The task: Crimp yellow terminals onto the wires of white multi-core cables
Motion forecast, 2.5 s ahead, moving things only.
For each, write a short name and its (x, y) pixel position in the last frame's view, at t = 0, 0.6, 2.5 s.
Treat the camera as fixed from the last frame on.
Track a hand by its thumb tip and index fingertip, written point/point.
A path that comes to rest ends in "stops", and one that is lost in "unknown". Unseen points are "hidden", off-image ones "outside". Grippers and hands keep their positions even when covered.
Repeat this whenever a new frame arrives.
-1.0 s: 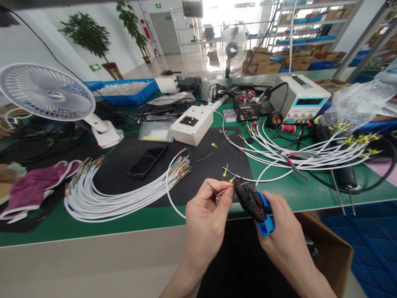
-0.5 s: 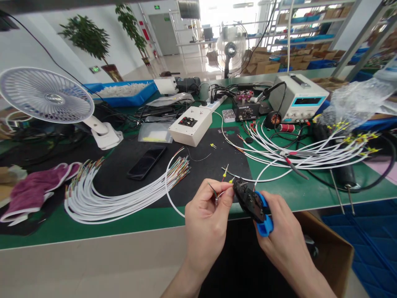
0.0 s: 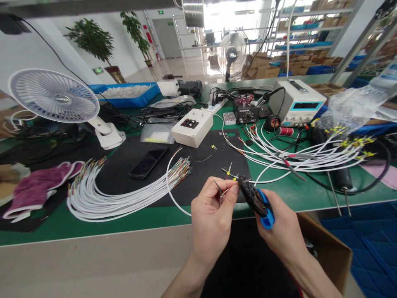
blue-handled crimping tool: (257, 203) (270, 206) hidden
white multi-core cable: (187, 214) (193, 213) (205, 206)
left hand: (236, 186)/(239, 188) (250, 189)/(255, 185) (215, 148)/(217, 152)

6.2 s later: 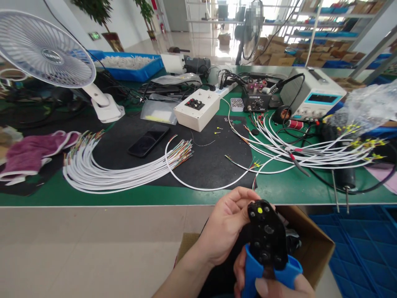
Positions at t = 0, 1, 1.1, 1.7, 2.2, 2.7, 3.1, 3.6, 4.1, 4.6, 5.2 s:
blue-handled crimping tool: (269, 252) (278, 227) (282, 225) (290, 228) (302, 218) (313, 188) (316, 183) (307, 190) (289, 206) (284, 206) (275, 201)
white multi-core cable: (202, 190) (202, 190) (202, 190) (198, 188) (195, 196) (211, 210) (211, 211) (202, 214) (202, 208) (198, 206) (195, 209)
yellow crimp terminal: (260, 210) hidden hidden (280, 191) (299, 178) (310, 149) (318, 145) (311, 152) (281, 170) (273, 170) hidden
left hand: (260, 203)/(259, 201) (235, 192)/(235, 193) (234, 187)/(234, 187) (255, 163)/(257, 166) (253, 165)/(251, 168) (272, 196)/(273, 199) (271, 191)/(271, 193) (262, 175)/(264, 175) (262, 178)/(271, 171) (257, 178)/(266, 173) (254, 178)/(262, 173)
right hand: (260, 282)/(245, 272) (291, 234)/(284, 207) (291, 231)/(286, 207) (283, 235)/(275, 232) (284, 235)/(283, 242) (279, 195)/(278, 195) (278, 197)/(278, 195) (283, 201)/(273, 202) (270, 213)/(265, 214) (268, 211)/(266, 211) (269, 209)/(269, 188)

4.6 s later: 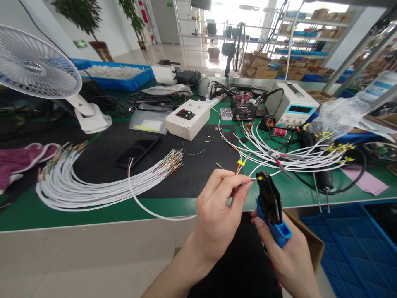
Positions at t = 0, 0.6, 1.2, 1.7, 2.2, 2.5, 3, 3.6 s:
blue-handled crimping tool: (271, 211) (263, 206) (253, 205) (253, 205) (253, 206) (253, 206) (254, 202) (265, 207)
white multi-core cable: (188, 218) (185, 221) (184, 222) (183, 229) (202, 208) (211, 198) (223, 184) (228, 200)
yellow crimp terminal: (260, 177) hidden hidden hidden hidden hidden hidden (254, 184)
left hand: (244, 186)/(251, 181) (242, 186)/(248, 181) (236, 184)/(239, 186) (236, 184)/(241, 186) (236, 187)/(241, 186) (236, 186)/(241, 188) (238, 181)/(242, 186) (251, 188)/(257, 188)
right hand: (257, 217)/(256, 217) (258, 215)/(258, 195) (259, 220)/(254, 193) (255, 215)/(254, 192) (255, 216)/(254, 193) (253, 212)/(253, 193) (253, 210)/(252, 191) (253, 209)/(252, 198)

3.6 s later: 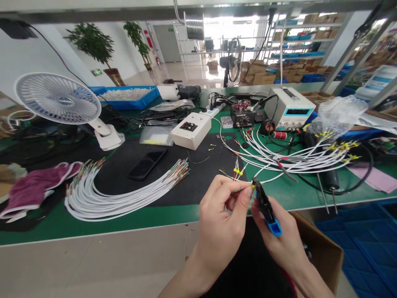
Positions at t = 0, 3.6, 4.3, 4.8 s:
white multi-core cable: (230, 203) (189, 180) stops
left hand: (248, 190)/(253, 190) (256, 208)/(257, 208) (258, 209)/(260, 212) (256, 208)/(258, 208)

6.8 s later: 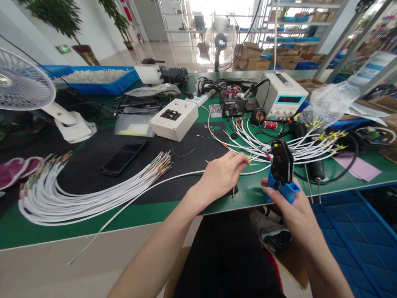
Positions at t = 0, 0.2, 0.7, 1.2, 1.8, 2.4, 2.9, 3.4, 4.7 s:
blue-handled crimping tool: (282, 172) (277, 174) (275, 176) (274, 176) (259, 189) (249, 192) (249, 193) (248, 194) (252, 189)
white multi-core cable: (163, 182) (175, 191) (180, 211) (179, 210) (175, 220) (168, 234) (219, 165) (218, 164) (224, 161)
yellow crimp terminal: (275, 143) (269, 147) (265, 149) (264, 149) hidden hidden hidden hidden hidden
left hand: (245, 165)/(248, 164) (249, 158)/(250, 159) (249, 156)/(254, 155) (249, 157)/(255, 154) (240, 165)/(243, 163) (228, 172)/(233, 170) (230, 172)/(236, 172) (229, 174)/(232, 171) (236, 167)/(237, 172)
right hand: (266, 187)/(270, 181) (264, 188)/(268, 185) (263, 190)/(267, 187) (262, 190)/(266, 188) (252, 199)/(261, 181) (253, 211)/(254, 182) (255, 211)/(254, 184) (255, 211)/(254, 185) (253, 201)/(251, 183)

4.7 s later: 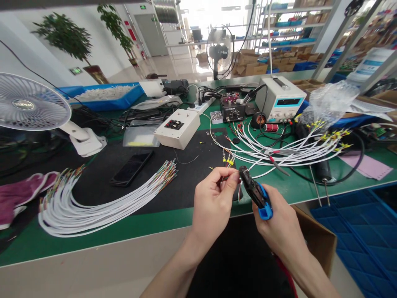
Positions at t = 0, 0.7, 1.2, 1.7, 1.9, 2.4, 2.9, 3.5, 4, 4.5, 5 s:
blue-handled crimping tool: (256, 194) (262, 193) (266, 191) (242, 193) (241, 193) (245, 191) stops
white multi-core cable: (227, 167) (227, 169) (202, 185) (207, 248) (224, 238) (307, 218) (333, 186) (271, 167) hidden hidden hidden
bundle of white cables with yellow terminals: (289, 152) (289, 152) (289, 152) (289, 152) (289, 152) (289, 152) (289, 152) (289, 152) (286, 149) (288, 144) (290, 132)
yellow crimp terminal: hidden (245, 173) (219, 178) (216, 175) (220, 169) hidden hidden hidden hidden hidden hidden
left hand: (239, 173)/(240, 177) (239, 178)/(243, 180) (215, 181)/(220, 182) (209, 179)/(212, 184) (221, 182)/(217, 179) (270, 157)/(259, 137) (282, 163)/(283, 165) (220, 182)/(230, 175) (292, 161)/(291, 144) (296, 151)/(292, 145) (298, 139)/(297, 135)
right hand: (258, 206)/(255, 188) (254, 197)/(255, 188) (267, 201)/(268, 179) (235, 199)/(234, 180) (230, 207)/(234, 186) (357, 174)/(341, 172) outside (318, 151)/(315, 152) (323, 162)/(320, 162) (319, 170)/(310, 169) (312, 154)/(306, 154)

